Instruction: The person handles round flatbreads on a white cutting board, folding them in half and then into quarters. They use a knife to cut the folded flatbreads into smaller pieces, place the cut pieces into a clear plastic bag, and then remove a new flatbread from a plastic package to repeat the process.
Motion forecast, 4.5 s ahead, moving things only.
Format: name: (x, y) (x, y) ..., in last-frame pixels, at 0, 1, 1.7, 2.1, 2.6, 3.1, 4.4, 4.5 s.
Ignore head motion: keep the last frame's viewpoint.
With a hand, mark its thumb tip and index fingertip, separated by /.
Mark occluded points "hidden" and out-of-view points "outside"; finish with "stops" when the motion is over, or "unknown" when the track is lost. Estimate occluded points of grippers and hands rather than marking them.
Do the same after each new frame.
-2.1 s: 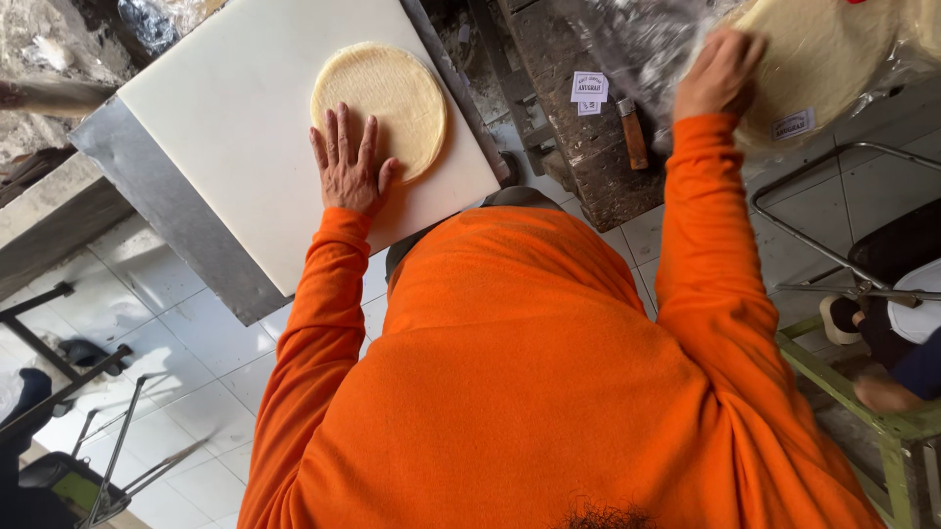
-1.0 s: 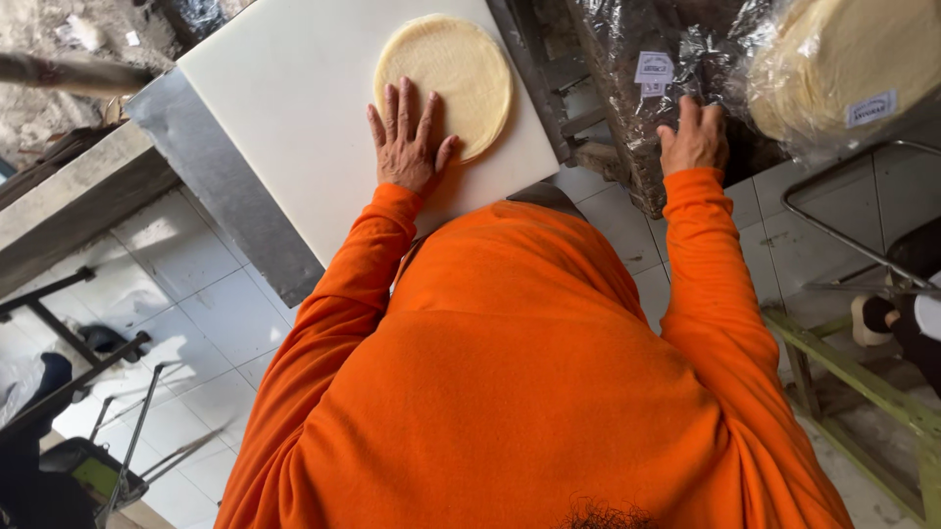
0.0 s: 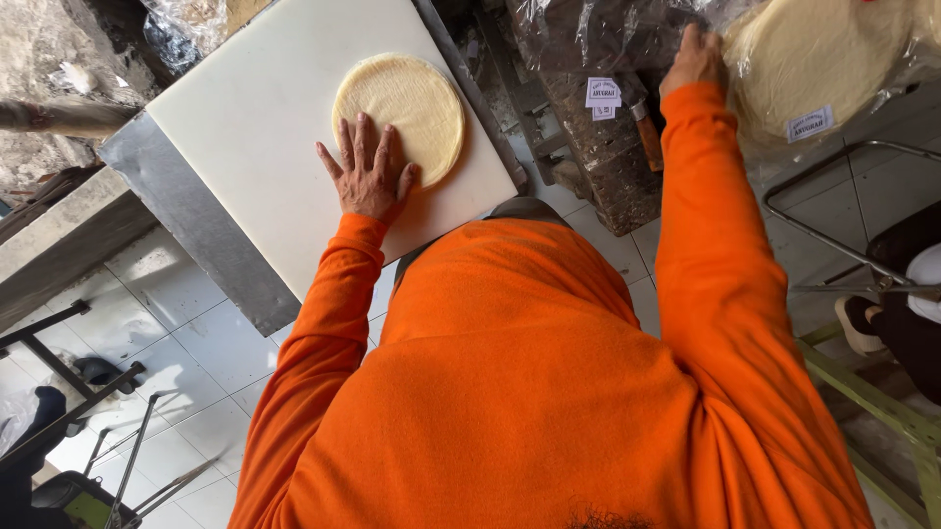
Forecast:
wooden-handled knife: (640, 112) (565, 191) (470, 125) (469, 130) (471, 132) (470, 132) (519, 237) (529, 251)
clear plastic bag: (617, 32) (628, 50) stops
left hand: (410, 168)/(387, 131) (420, 153)/(398, 109) (401, 169)/(379, 134) (399, 131)/(406, 92) (442, 127)/(455, 58) (456, 139)/(466, 68) unknown
right hand: (681, 57)/(691, 28) (564, 224)/(568, 194) (470, 149)/(471, 132) (467, 150)/(469, 133) (466, 151)/(470, 133) (464, 150)/(467, 133) (520, 263)/(523, 245) (530, 274)/(532, 256)

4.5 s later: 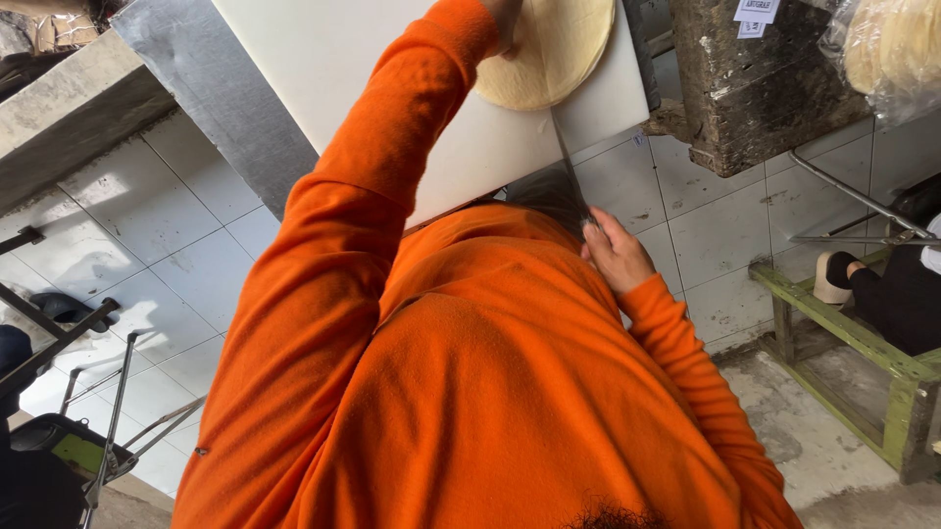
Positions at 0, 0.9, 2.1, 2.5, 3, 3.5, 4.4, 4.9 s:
stack of pale flatbreads: (544, 41) hidden (526, 71) (502, 13) (513, 0) outside (513, 63) (476, 75)
wooden-handled knife: (582, 203) (801, 12) hidden hidden hidden hidden hidden outside
right hand: (589, 230)/(585, 209) (767, 35)/(811, 15) outside outside outside outside (507, 23)/outside (503, 36)/(518, 20)

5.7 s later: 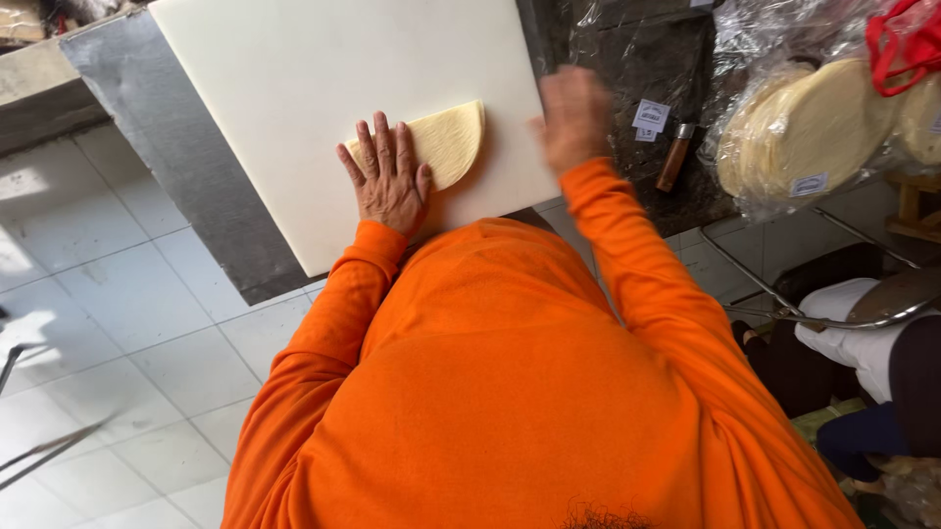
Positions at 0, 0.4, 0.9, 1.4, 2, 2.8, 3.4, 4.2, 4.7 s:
wooden-handled knife: (685, 129) (690, 121) (550, 178) (479, 187) (477, 181) (472, 181) (501, 203) (419, 239) (372, 229)
left hand: (429, 166)/(404, 124) (471, 173)/(460, 128) (437, 170)/(420, 139) (436, 168)/(419, 134) (422, 175)/(433, 135) (421, 172)/(434, 132) (422, 171)/(435, 126) (362, 160)/(360, 138) (367, 154)/(369, 132)
right hand: (536, 125)/(556, 81) (675, 142)/(708, 109) (563, 194)/(563, 164) (493, 204)/(484, 179) (488, 199)/(493, 174) (477, 197)/(507, 190) (506, 219)/(532, 212) (423, 259)/(438, 247) (375, 243)/(392, 232)

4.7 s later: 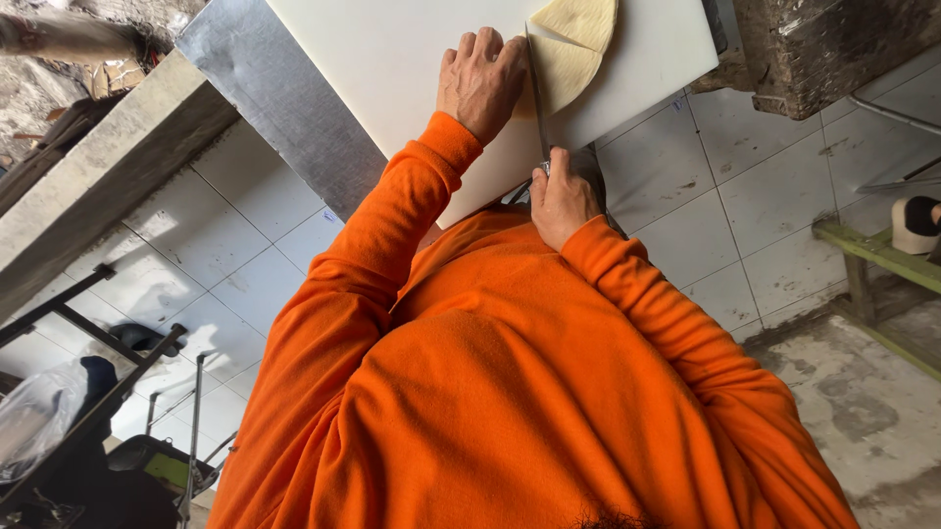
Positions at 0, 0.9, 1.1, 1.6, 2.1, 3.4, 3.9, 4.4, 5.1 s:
stack of pale flatbreads: (553, 59) (553, 59) (553, 59) (553, 59) (553, 59) (552, 47) (558, 50) (607, 2) (570, 81)
wooden-handled knife: (543, 147) (542, 139) (539, 141) (547, 172) (657, 210) outside outside stops
left hand: (516, 70)/(518, 39) (503, 99)/(539, 46) (500, 100)/(538, 49) (497, 96)/(536, 40) (513, 60)/(504, 39) (537, 52)/(516, 42) (534, 48)/(521, 33) (521, 19)/(516, 4) (513, 54)/(553, 41)
right hand: (536, 171)/(551, 157) (532, 166)/(553, 165) (529, 163)/(549, 161) (547, 211)/(566, 208) (647, 238)/(668, 234) outside (572, 29)/outside outside (560, 131)/(571, 93)

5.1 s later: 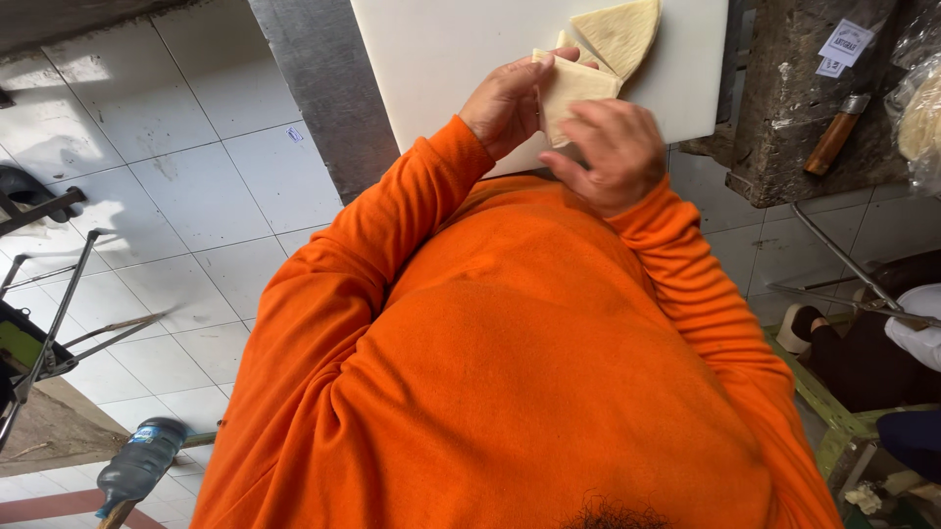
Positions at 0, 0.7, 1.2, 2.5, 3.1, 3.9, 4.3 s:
stack of pale flatbreads: (581, 97) (577, 112) (571, 117) (578, 119) (583, 47) stops
left hand: (541, 52)/(578, 53) (562, 109)/(583, 73) (546, 114)/(583, 75) (559, 119)/(535, 89) (562, 61)/(538, 47) (559, 71)/(543, 23) (558, 70)/(538, 18)
right hand: (561, 143)/(583, 111) (584, 123)/(617, 95) (547, 159)/(583, 123) (588, 132)/(595, 111) (583, 73)/(610, 58) (599, 32)/outside (600, 36)/(613, 8)

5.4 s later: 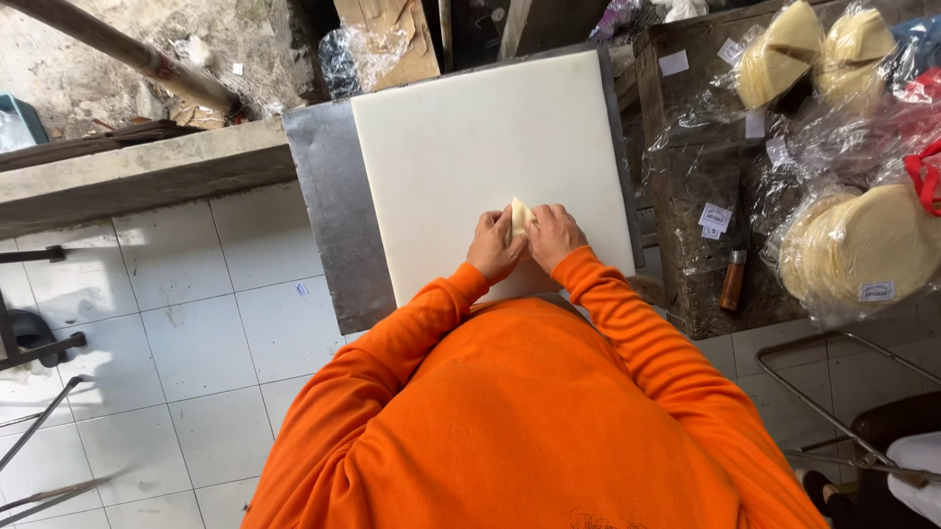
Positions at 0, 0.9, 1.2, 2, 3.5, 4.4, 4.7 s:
stack of pale flatbreads: (518, 220) (524, 238) (524, 238) (524, 238) (520, 228) (517, 210) (548, 213)
clear plastic bag: (709, 154) (709, 154) (825, 154) (583, 185) (435, 202) (511, 181) (547, 196)
left hand: (522, 236)/(509, 208) (487, 233)/(467, 220) (523, 221)/(507, 201) (536, 193)/(545, 203) (486, 228)/(485, 212) (573, 292)/(582, 250) (528, 289)/(530, 277)
right hand: (530, 224)/(537, 217) (787, 162)/(836, 148) (909, 132)/(936, 117) (582, 235)/(608, 190) (517, 238)/(508, 215) (527, 224)/(545, 185) (561, 210)/(557, 198)

